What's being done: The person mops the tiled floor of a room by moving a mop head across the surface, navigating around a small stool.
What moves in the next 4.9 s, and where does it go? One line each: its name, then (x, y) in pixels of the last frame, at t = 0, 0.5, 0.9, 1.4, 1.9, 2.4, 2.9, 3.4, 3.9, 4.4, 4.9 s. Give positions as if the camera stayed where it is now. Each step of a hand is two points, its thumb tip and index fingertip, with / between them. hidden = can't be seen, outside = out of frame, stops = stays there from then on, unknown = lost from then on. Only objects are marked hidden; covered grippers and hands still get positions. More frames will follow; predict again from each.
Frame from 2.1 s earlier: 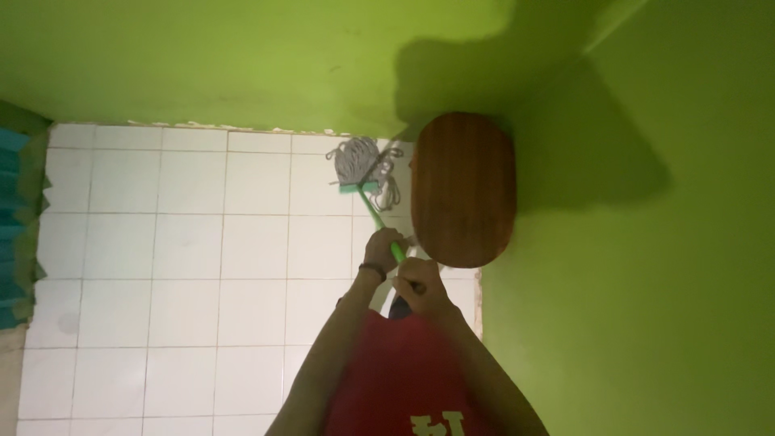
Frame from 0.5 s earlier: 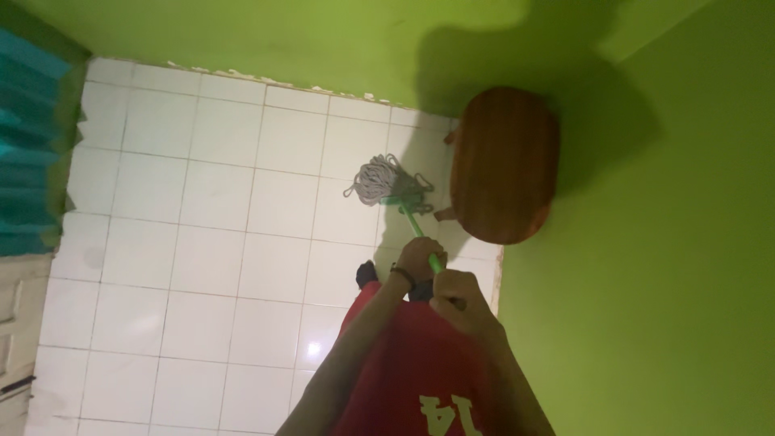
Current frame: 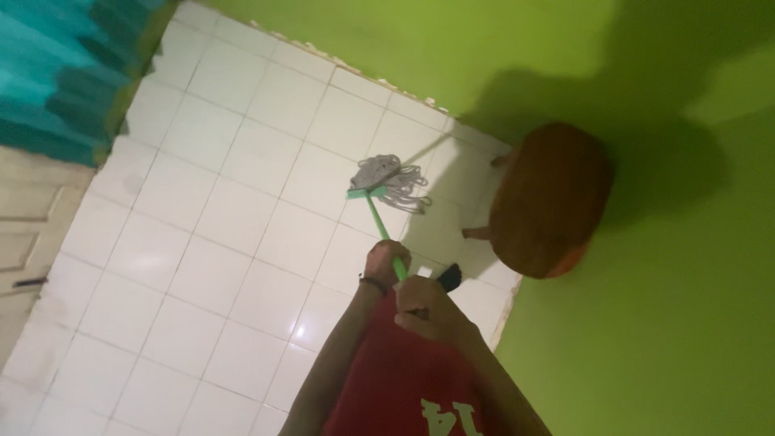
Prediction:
string mop with green handle: (369, 199) (304, 195) (357, 207) (389, 230) (302, 213) (320, 221) (393, 258) (350, 269) (308, 250) (406, 280) (385, 287)
left hand: (406, 259)/(404, 263) (381, 242)/(374, 244) (437, 251)/(427, 254) (450, 271)/(447, 274) (371, 246)/(366, 250) (399, 250)/(388, 253) (460, 268)/(453, 275) (429, 287)/(428, 294) (386, 272)/(381, 279) (486, 290)/(475, 303) (454, 299)/(449, 306)
right hand: (402, 316)/(421, 314) (399, 288)/(400, 284) (453, 293)/(461, 300) (451, 321)/(468, 321) (377, 292)/(396, 287) (399, 284)/(399, 286) (478, 308)/(488, 312) (463, 347)/(474, 343) (405, 319)/(415, 323) (500, 326)/(495, 329) (483, 366)/(495, 364)

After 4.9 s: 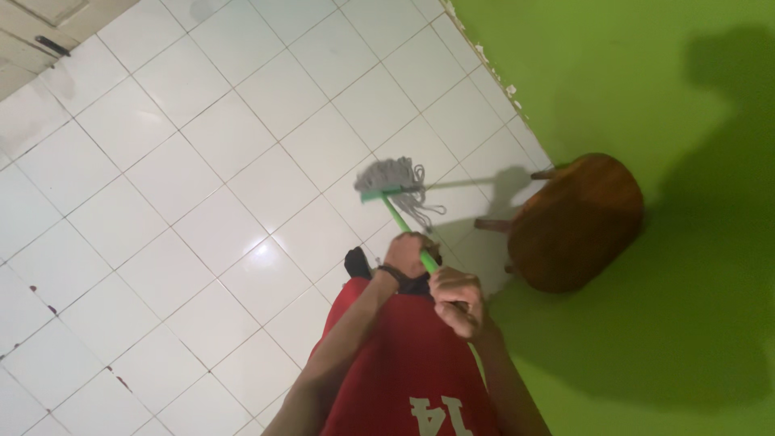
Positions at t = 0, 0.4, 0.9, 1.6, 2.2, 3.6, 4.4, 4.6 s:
string mop with green handle: (385, 199) (307, 137) (338, 165) (397, 238) (252, 180) (262, 212) (293, 228) (333, 258)
left hand: (438, 247)/(429, 252) (373, 210)/(364, 217) (416, 232)/(400, 238) (452, 275)/(448, 271) (339, 226)/(330, 230) (345, 248)/(339, 258) (380, 253)/(365, 257) (398, 266)/(387, 274)
right hand: (443, 307)/(453, 312) (376, 267)/(378, 268) (425, 278)/(423, 277) (458, 306)/(469, 314) (340, 276)/(353, 275) (341, 304)/(359, 298) (366, 290)/(380, 292) (379, 301)/(389, 311)

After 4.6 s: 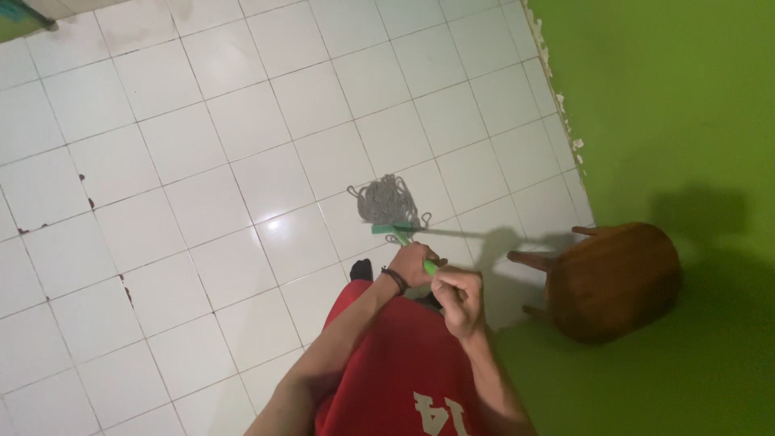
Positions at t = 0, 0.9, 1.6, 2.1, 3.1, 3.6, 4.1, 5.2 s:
string mop with green handle: (396, 231) (361, 130) (436, 193) (412, 117) (400, 229) (346, 195) (327, 159) (282, 268)
left hand: (446, 263)/(431, 267) (414, 212)/(398, 215) (478, 219)/(466, 215) (454, 162)/(444, 172) (455, 259)/(446, 252) (412, 244)/(406, 252) (394, 225)/(386, 229) (362, 289)/(356, 303)
right hand: (440, 287)/(444, 300) (404, 250)/(416, 264) (479, 205)/(495, 226) (457, 190)/(476, 195) (446, 262)/(473, 270) (405, 301)/(425, 303) (391, 274)/(407, 279) (366, 366)/(387, 363)

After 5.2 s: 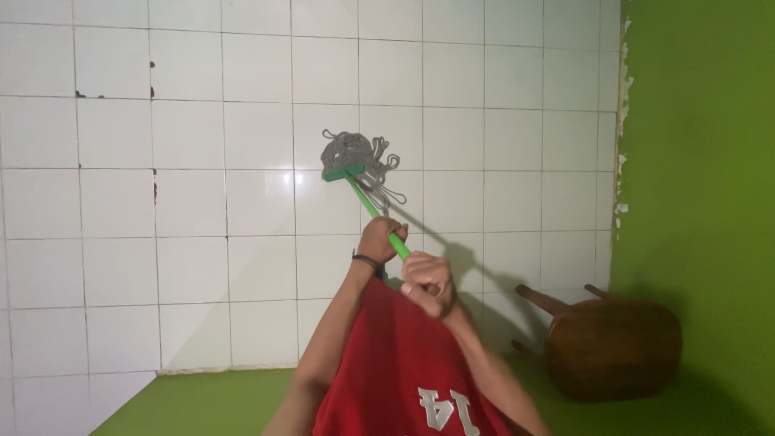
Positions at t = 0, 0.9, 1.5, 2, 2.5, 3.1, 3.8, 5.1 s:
string mop with green handle: (349, 178) (455, 228) (388, 187) (449, 187) (524, 252) (516, 227) (567, 227) (567, 215)
left hand: (406, 229)/(395, 240) (491, 290)/(484, 289) (433, 265)/(427, 265) (460, 260)/(444, 257) (474, 302)/(464, 295) (450, 294)/(449, 292) (473, 267)/(472, 261) (480, 255)/(475, 241)
right hand: (409, 292)/(426, 297) (494, 331)/(508, 344) (453, 332)/(462, 335) (440, 295)/(438, 304) (453, 294)/(437, 307) (455, 334)/(448, 336) (479, 297)/(483, 295) (493, 263)/(476, 269)

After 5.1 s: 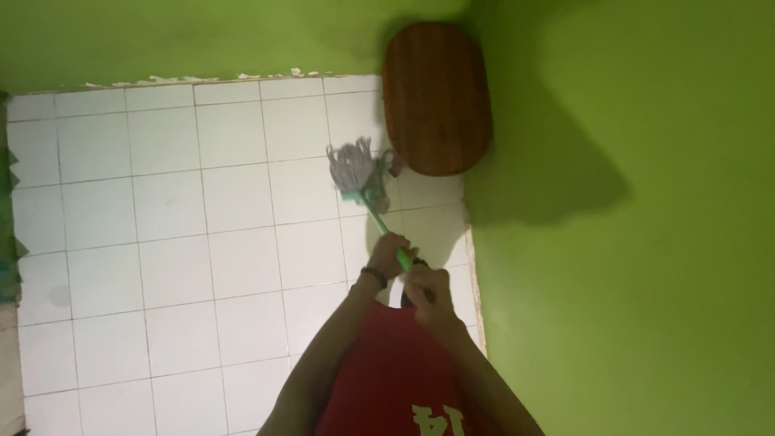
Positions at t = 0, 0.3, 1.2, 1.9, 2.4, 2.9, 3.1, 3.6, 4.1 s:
string mop with green handle: (364, 199) (370, 229) (327, 181) (352, 217) (407, 190) (338, 236) (318, 245) (377, 225) (408, 224)
left hand: (416, 251)/(403, 257) (420, 260)/(414, 266) (381, 224)/(374, 225) (409, 234)/(400, 245) (442, 239)/(431, 245) (412, 265)/(408, 275) (400, 271)/(392, 280) (441, 264)/(427, 272) (449, 266)/(442, 268)
right hand: (409, 283)/(416, 299) (417, 282)/(425, 297) (379, 257)/(386, 261) (409, 260)/(415, 271) (436, 271)/(441, 280) (448, 308)/(456, 307) (431, 316)/(437, 315) (444, 305)/(443, 308) (455, 307)/(468, 301)

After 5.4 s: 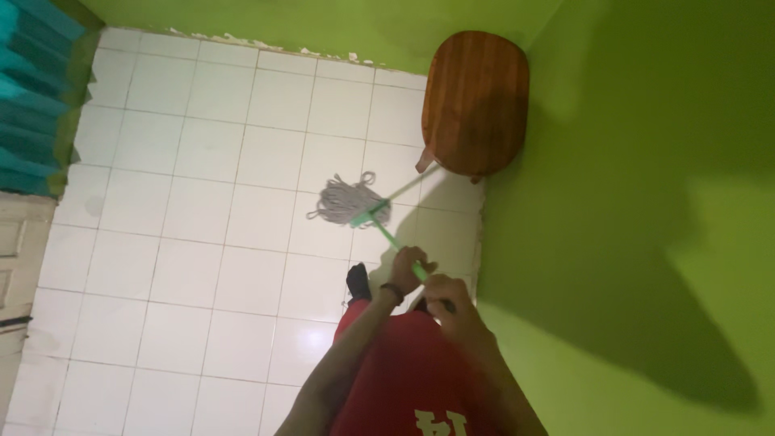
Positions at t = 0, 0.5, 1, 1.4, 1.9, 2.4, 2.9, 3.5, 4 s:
string mop with green handle: (373, 219) (413, 229) (329, 240) (274, 239) (363, 235) (438, 238) (428, 228) (381, 231) (306, 215)
left hand: (434, 264)/(423, 266) (450, 273)/(445, 277) (393, 280)/(395, 282) (359, 277)/(354, 278) (439, 276)/(425, 281) (471, 284)/(461, 289) (475, 287)/(459, 291) (428, 286)/(428, 288) (376, 264)/(371, 265)
right hand: (430, 300)/(435, 307) (440, 310)/(454, 318) (413, 328)/(422, 322) (385, 319)/(388, 316) (445, 321)/(457, 324) (463, 325)/(471, 330) (472, 325)/(473, 329) (439, 334)/(448, 331) (398, 307)/(401, 306)

